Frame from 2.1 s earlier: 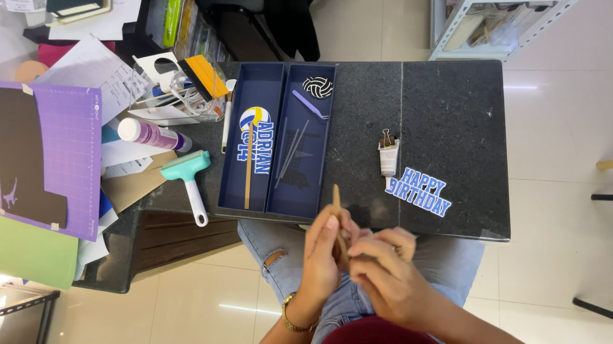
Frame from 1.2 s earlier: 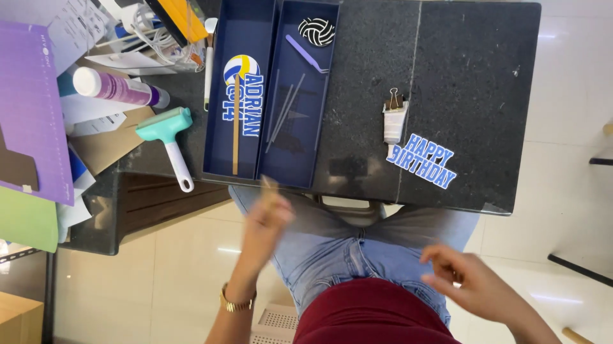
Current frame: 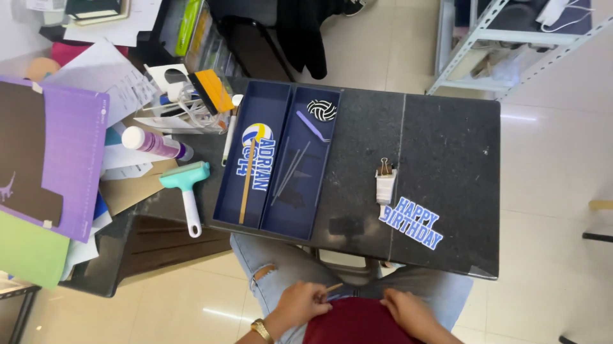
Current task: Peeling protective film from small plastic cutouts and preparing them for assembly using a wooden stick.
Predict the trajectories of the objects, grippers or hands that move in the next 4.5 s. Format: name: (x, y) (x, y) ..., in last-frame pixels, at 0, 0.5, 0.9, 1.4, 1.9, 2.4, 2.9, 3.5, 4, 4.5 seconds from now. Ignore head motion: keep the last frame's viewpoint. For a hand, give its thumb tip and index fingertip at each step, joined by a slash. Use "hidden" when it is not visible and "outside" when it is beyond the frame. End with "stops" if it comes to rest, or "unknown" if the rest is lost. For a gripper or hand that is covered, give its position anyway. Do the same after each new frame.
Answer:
flat wooden stick: (328, 290) (358, 265) (387, 281) (386, 294) (382, 314) (380, 317) (379, 315) (379, 316) (378, 313) (376, 309)
left hand: (330, 309)/(321, 306) (354, 261)/(371, 279) (385, 290)/(397, 295) (380, 302)/(376, 323) (374, 315)/(370, 330) (371, 316)/(368, 331) (369, 314)/(369, 328) (368, 315)/(365, 329) (368, 311)/(371, 327) (366, 306)/(365, 324)
right hand: (382, 302)/(389, 306) (395, 264)/(389, 251) (406, 278)/(395, 265) (398, 290)/(384, 280) (388, 317)/(378, 309) (384, 319)/(376, 309) (382, 316)/(374, 308) (382, 316)/(374, 306) (379, 313)/(373, 305) (378, 308)/(372, 301)

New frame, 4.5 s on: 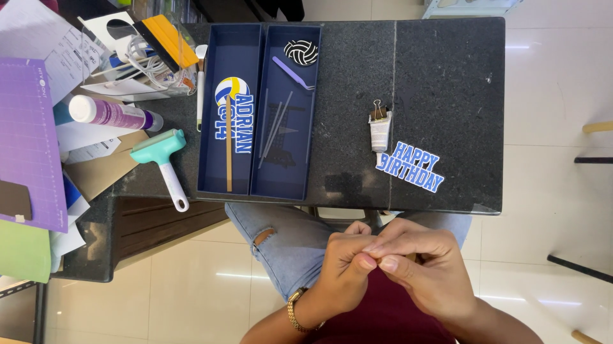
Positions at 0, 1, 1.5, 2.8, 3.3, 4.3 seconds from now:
left hand: (369, 260)/(369, 275) (363, 252)/(378, 268) (368, 253)/(374, 268) (365, 250)/(364, 266) (367, 248)/(379, 267) (377, 259)/(383, 285)
right hand: (382, 259)/(375, 253) (378, 255)/(370, 246) (380, 255)/(372, 246) (378, 251)/(369, 242) (378, 250)/(372, 242) (392, 258)/(394, 255)

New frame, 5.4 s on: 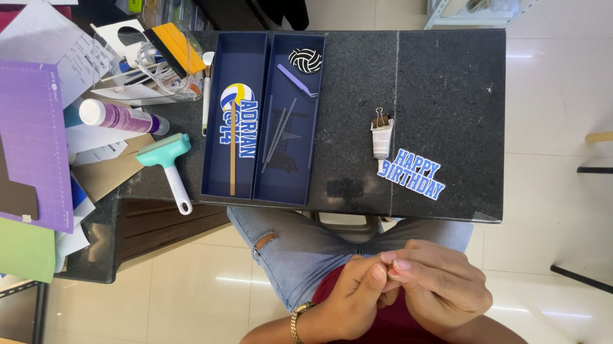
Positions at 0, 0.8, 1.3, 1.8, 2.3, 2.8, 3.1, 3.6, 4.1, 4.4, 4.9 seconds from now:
left hand: (381, 270)/(395, 295) (380, 269)/(386, 300) (377, 268)/(381, 298) (379, 268)/(379, 299) (382, 272)/(381, 304) (383, 276)/(402, 298) (385, 279)/(407, 299) (384, 277)/(382, 306) (373, 266)/(375, 305) (375, 269)/(375, 302) (379, 269)/(375, 299)

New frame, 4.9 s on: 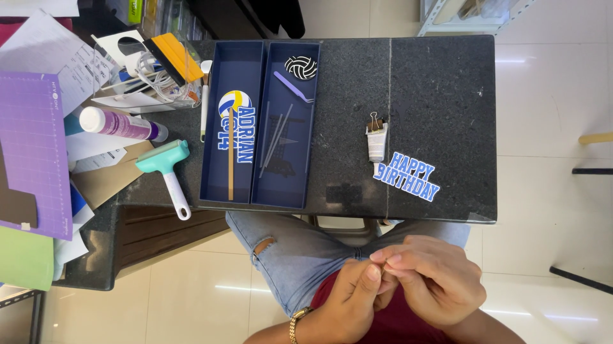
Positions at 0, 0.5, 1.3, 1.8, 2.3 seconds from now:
flat wooden stick: (382, 269) (369, 265) (349, 260) (356, 257) (261, 187)
left hand: (374, 270)/(372, 300) (364, 266)/(384, 278) (335, 215)/(359, 229) (343, 213)/(362, 223) (207, 165)/(222, 164)
right hand: (393, 262)/(391, 261) (396, 247)/(388, 245) (361, 260)/(371, 233) (364, 225)/(355, 228) (384, 280)/(385, 294)

